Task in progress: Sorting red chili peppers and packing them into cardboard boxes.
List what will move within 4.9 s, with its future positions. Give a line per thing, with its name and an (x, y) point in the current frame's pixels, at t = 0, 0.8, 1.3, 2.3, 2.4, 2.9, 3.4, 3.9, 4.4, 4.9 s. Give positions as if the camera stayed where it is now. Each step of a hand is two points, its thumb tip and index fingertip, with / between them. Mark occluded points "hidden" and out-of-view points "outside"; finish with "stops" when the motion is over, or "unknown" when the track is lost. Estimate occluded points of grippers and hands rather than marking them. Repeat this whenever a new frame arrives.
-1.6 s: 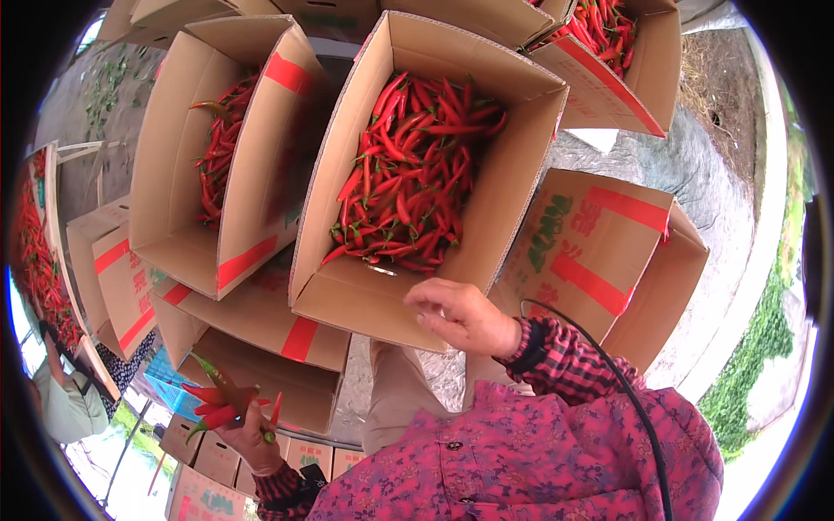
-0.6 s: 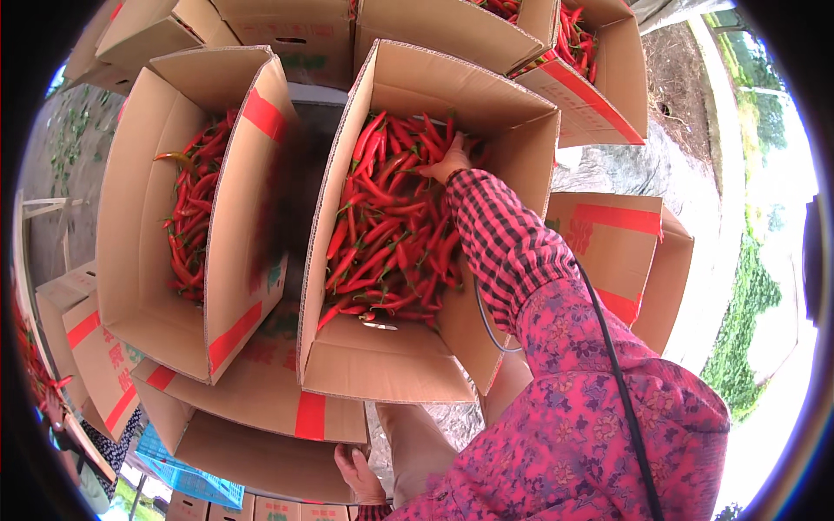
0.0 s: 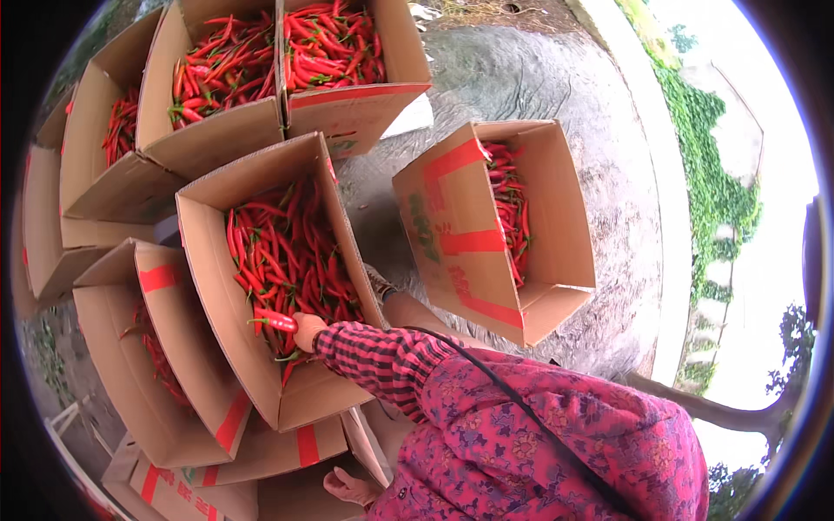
a few red chili peppers: (276, 320) (319, 419) (294, 458) (374, 509) (393, 517) (331, 489) hidden hidden hidden hidden
left hand: (337, 468)/(335, 469) (309, 394)/(327, 392) (287, 440)/(301, 441) (352, 509)/(359, 509) (380, 520)/(382, 517) (358, 501)/(353, 502) (376, 469)/(376, 478) (337, 508)/(344, 512) (230, 184)/(212, 182) (312, 195)/(292, 188)
right hand: (297, 332)/(293, 324) (385, 418)/(358, 406) (495, 287)/(499, 267) (524, 274)/(532, 275) (515, 270)/(526, 271) (534, 261)/(533, 255) (539, 289)/(529, 287) (479, 192)/(472, 188) (469, 153)/(464, 150) (494, 76)/(494, 78)

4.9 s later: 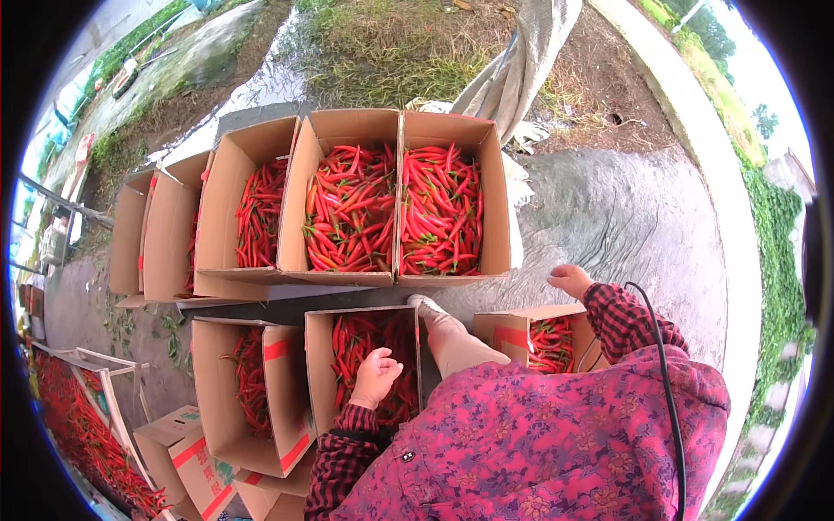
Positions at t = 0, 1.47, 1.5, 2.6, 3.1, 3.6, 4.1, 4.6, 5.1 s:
large bunch of red chili peppers: (438, 215) (427, 190) (427, 189) (425, 191) (425, 193) (426, 193) (428, 189) (431, 164) (421, 179)
left hand: (401, 366)/(390, 352) (431, 231)/(432, 239) (433, 231)/(432, 239) (401, 225)/(411, 229) (402, 215)/(417, 220) (414, 220)/(423, 224) (426, 210)/(423, 208) (436, 173)/(432, 172) (438, 168)/(431, 163)
right hand: (547, 280)/(551, 275) (429, 163)/(433, 152) (428, 163)/(431, 151) (434, 169)/(434, 173) (433, 172)/(435, 184) (432, 180)/(432, 192) (441, 176)/(436, 192) (459, 146)/(448, 161) unknown

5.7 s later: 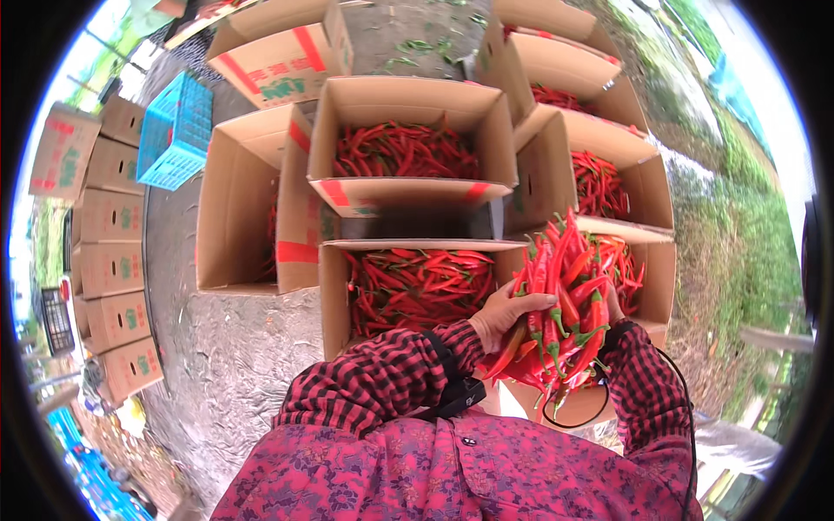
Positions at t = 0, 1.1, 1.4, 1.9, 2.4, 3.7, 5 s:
large bunch of red chili peppers: (560, 306) (235, 221) (234, 224) hidden hidden hidden hidden
small bunch of red chili peppers: hidden hidden hidden hidden hidden (606, 321) (637, 356)
left hand: (551, 298)/(552, 283) (261, 243)/(272, 247) (285, 277)/(285, 274) (446, 237)/(444, 219) (584, 368)/(580, 352) (582, 338)/(584, 304) (604, 376)/(621, 349)

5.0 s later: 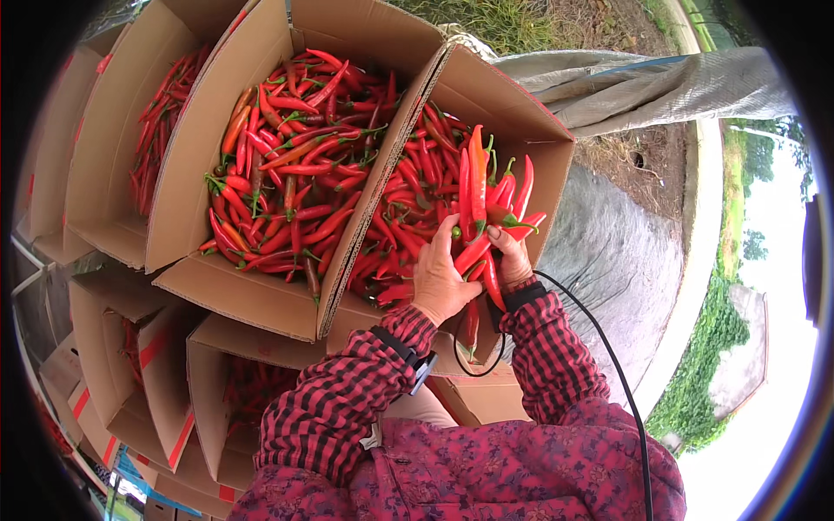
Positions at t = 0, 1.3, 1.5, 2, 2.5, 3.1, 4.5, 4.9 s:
small bunch of red chili peppers: (486, 215) outside outside (235, 519) hidden hidden hidden hidden
left hand: (477, 281)/(455, 217) outside outside (258, 503)/(255, 499) (240, 496)/(228, 493) (337, 389)/(332, 371) (416, 217)/(378, 211) (410, 216)/(374, 208)
right hand: (494, 229)/(482, 203) outside outside (212, 518)/(210, 504) (287, 496)/(295, 490) (537, 242)/(548, 238) (459, 241)/(457, 261) (463, 228)/(447, 244)

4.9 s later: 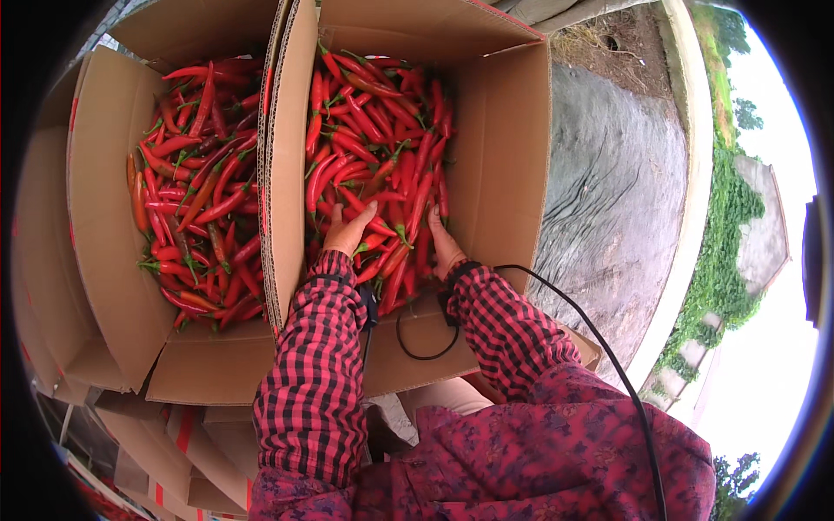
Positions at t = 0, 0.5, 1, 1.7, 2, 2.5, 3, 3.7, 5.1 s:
bunch of red chili peppers: (391, 241) (394, 242) (396, 239) (388, 244) (389, 249) (428, 253) (492, 237) outside (313, 512)
left hand: (375, 205)/(335, 204) (387, 226)/(348, 212) (388, 202)/(349, 206) (389, 237)/(367, 216) (395, 250)/(371, 223) (445, 270)/(409, 224) (507, 312)/(444, 226) outside (333, 520)/(327, 514)
right hand: (442, 202)/(432, 216) (439, 205)/(422, 215) (414, 207)/(401, 213) (412, 215)/(387, 225) (421, 214)/(390, 231) (473, 215)/(423, 238) (552, 210)/(479, 225) outside outside

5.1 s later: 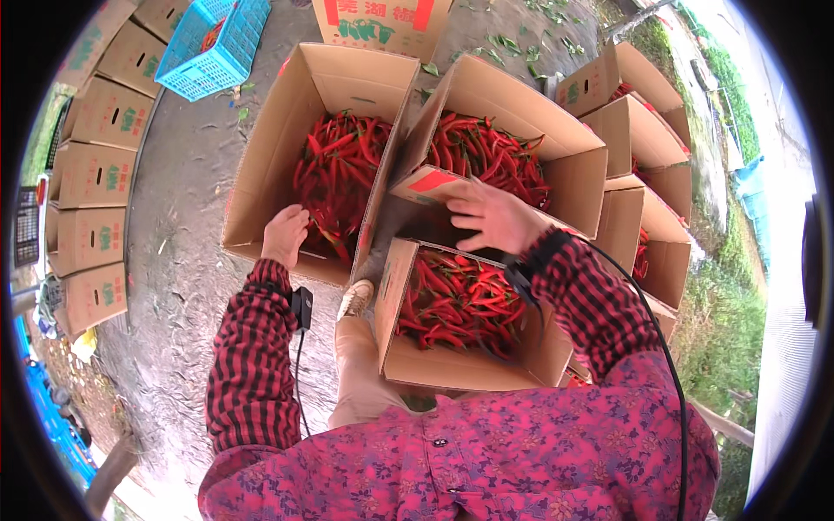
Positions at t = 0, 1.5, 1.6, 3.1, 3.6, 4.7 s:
left hand: (294, 213)/(299, 205) (609, 321)/(621, 309) (614, 320)/(627, 307) (609, 312)/(612, 306) stops
right hand: (478, 180)/(453, 194) (575, 389)/(571, 392) (572, 389)/(569, 392) (600, 364)/(606, 363) (590, 382)/(591, 382) (579, 366)/(584, 366)

